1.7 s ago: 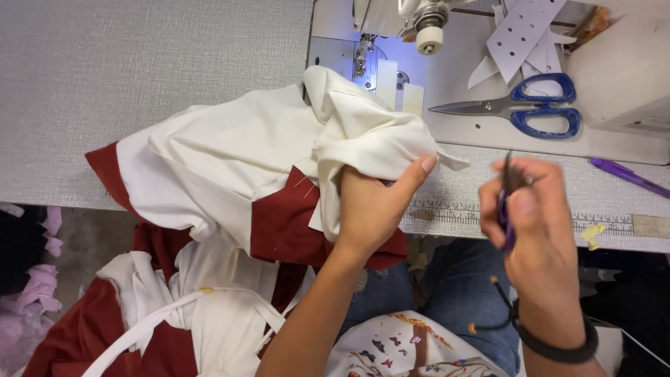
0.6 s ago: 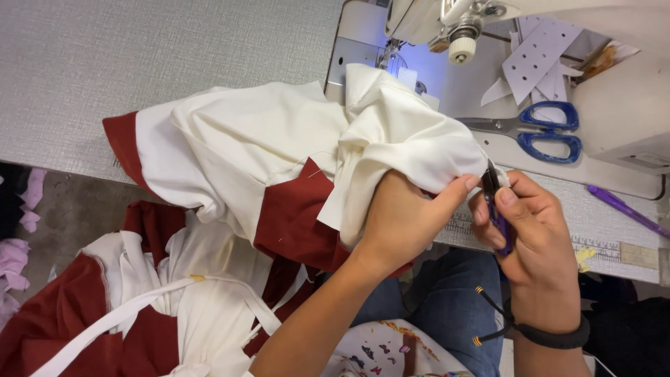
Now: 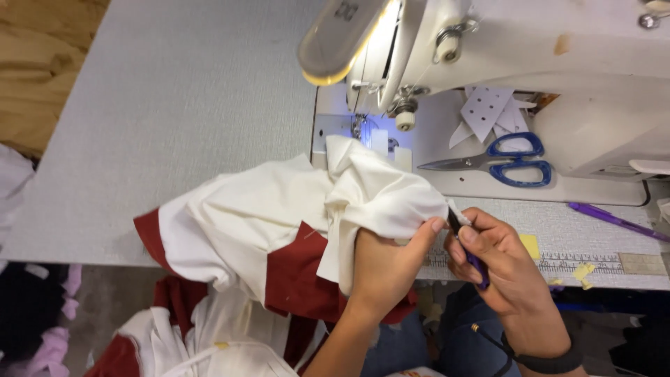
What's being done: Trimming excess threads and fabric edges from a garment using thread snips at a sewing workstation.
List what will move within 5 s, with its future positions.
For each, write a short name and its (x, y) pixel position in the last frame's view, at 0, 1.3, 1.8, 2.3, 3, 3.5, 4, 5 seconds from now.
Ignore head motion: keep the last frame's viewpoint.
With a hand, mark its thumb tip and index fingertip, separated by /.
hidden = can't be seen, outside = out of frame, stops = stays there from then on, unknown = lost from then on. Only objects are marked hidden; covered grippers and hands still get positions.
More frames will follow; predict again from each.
purple thread snips: (467, 245) (424, 213) (446, 201) (440, 198) (428, 238) (435, 213) (441, 217) (439, 217)
left hand: (436, 217)/(432, 210) (374, 213)/(360, 189) (378, 211)/(374, 186) (375, 209)/(365, 180) (390, 209)/(382, 192) (402, 212)/(403, 207) (403, 214)/(404, 215) (399, 215)/(400, 215)
right hand: (462, 229)/(452, 234) (406, 201)/(409, 198) (431, 181)/(424, 198) (421, 186)/(424, 198) (419, 243)/(425, 222) (432, 224)/(436, 221) (444, 206)/(433, 216) (438, 210)/(428, 213)

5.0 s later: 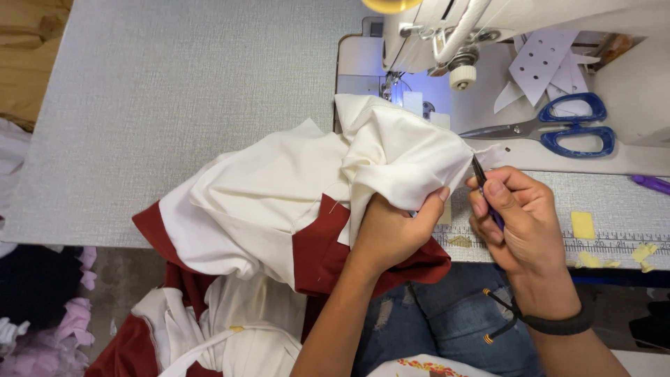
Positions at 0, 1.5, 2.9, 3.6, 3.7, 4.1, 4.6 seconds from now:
purple thread snips: (486, 190) (477, 213) (492, 190) (496, 200) (541, 220) (555, 125) (523, 198)
white and maroon garment: (314, 194) (326, 194) (320, 198) (315, 194) (316, 195) (322, 190) (333, 201)
left hand: (444, 188)/(444, 188) (444, 175)/(422, 162) (472, 195)/(468, 189) (465, 191)/(459, 196) (465, 191)/(458, 196) (428, 197)/(408, 172) (454, 196)/(437, 172)
right hand: (486, 182)/(472, 186) (479, 221)/(457, 200) (500, 200)/(488, 184) (507, 206)/(484, 197) (491, 214)/(508, 199) (517, 127)/(504, 142) (486, 195)/(486, 194)

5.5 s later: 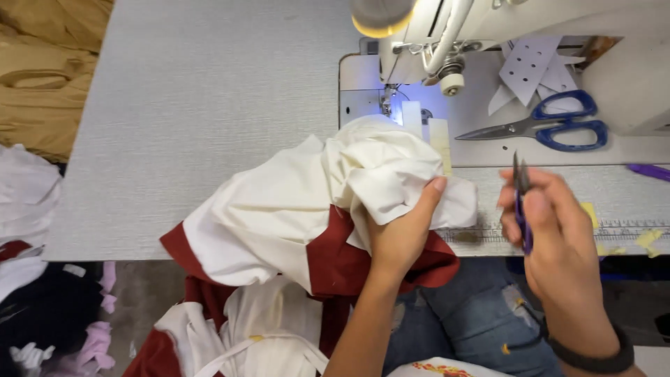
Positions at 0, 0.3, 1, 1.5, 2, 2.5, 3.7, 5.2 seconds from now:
purple thread snips: (521, 201) (466, 212) (481, 221) (484, 217) (490, 221) (510, 204) (479, 206) (544, 224)
left hand: (440, 179)/(416, 168) (444, 182)/(427, 171) (453, 187)/(449, 191) (457, 190)/(455, 190) (458, 196)/(459, 190) (458, 190)/(445, 178) (471, 198)/(432, 169) (466, 206)/(457, 229)
right hand: (530, 189)/(504, 175) (477, 224)/(463, 210) (488, 216)/(475, 205) (488, 212)/(482, 206) (488, 213)/(483, 205) (477, 194)/(479, 206) (487, 219)/(481, 201) (538, 246)/(497, 230)

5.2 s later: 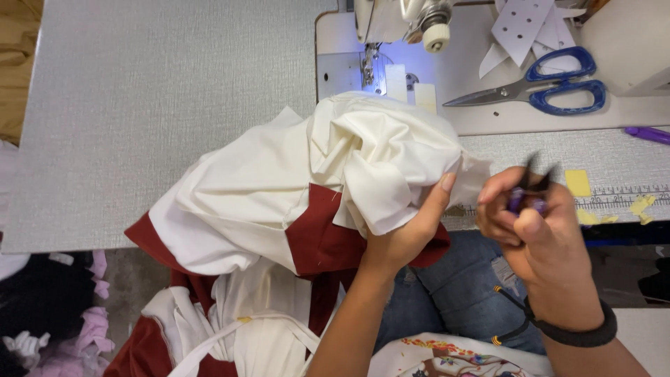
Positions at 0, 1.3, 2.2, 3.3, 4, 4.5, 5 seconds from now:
purple thread snips: (531, 191) (610, 161) (557, 212) (575, 211) (549, 205) (592, 237) (637, 230)
white and maroon garment: (304, 186) (322, 189) (324, 195) (326, 198) (335, 188) stops
left hand: (449, 175)/(440, 199) (507, 163)/(473, 146) (538, 175)/(526, 155) (535, 187)/(519, 154) (529, 296)/(508, 249) unknown
right hand: (523, 214)/(482, 199) (569, 168)/(570, 174) (572, 202)/(534, 190) (586, 200)/(551, 201) (567, 218)/(552, 215) (583, 247)/(574, 230) (607, 232)/(614, 208)

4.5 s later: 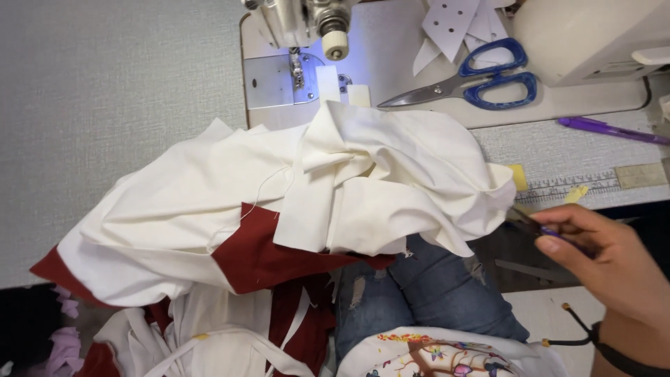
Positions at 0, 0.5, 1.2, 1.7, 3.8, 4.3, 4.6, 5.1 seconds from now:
purple thread snips: (546, 230) (587, 222) (630, 156) (553, 194) hidden hidden hidden (612, 105)
white and maroon garment: (283, 199) (283, 199) (324, 201) (309, 208) outside outside (620, 257) (426, 216)
right hand: (538, 240)/(530, 223) (560, 225)/(566, 200) (580, 151)/(591, 140) (543, 189)/(533, 173) unknown

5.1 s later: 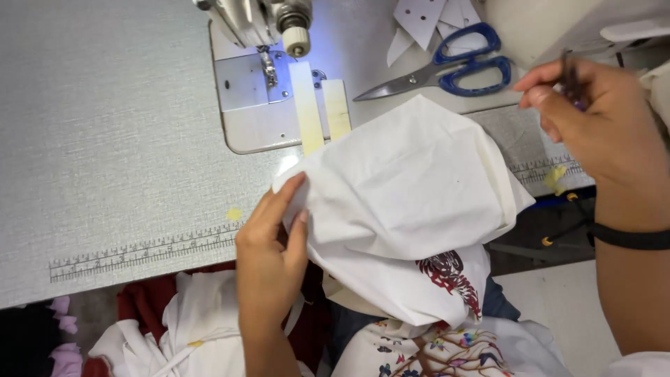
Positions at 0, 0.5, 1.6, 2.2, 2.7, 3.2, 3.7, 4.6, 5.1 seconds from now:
purple thread snips: (572, 84) (509, 116) (498, 94) (504, 88) (505, 102) hidden hidden hidden hidden
white and maroon garment: (403, 204) (403, 207) (394, 202) (400, 199) (399, 199) (427, 193) (381, 182) (458, 214) (459, 180)
left hand: (301, 217)/(303, 176) (300, 178)/(294, 179) (295, 199)/(281, 170) (275, 201)/(280, 178) (313, 200)/(288, 179) (285, 232)/(282, 228) (252, 184)/(253, 153) (398, 131)/(382, 118) (321, 163)/(288, 141)
right hand: (540, 87)/(521, 95) (472, 122)/(476, 126) (469, 104)/(461, 96) (470, 103)/(464, 97) (462, 105)/(467, 103) (532, 105)/(543, 103) (481, 207)/(502, 169) unknown

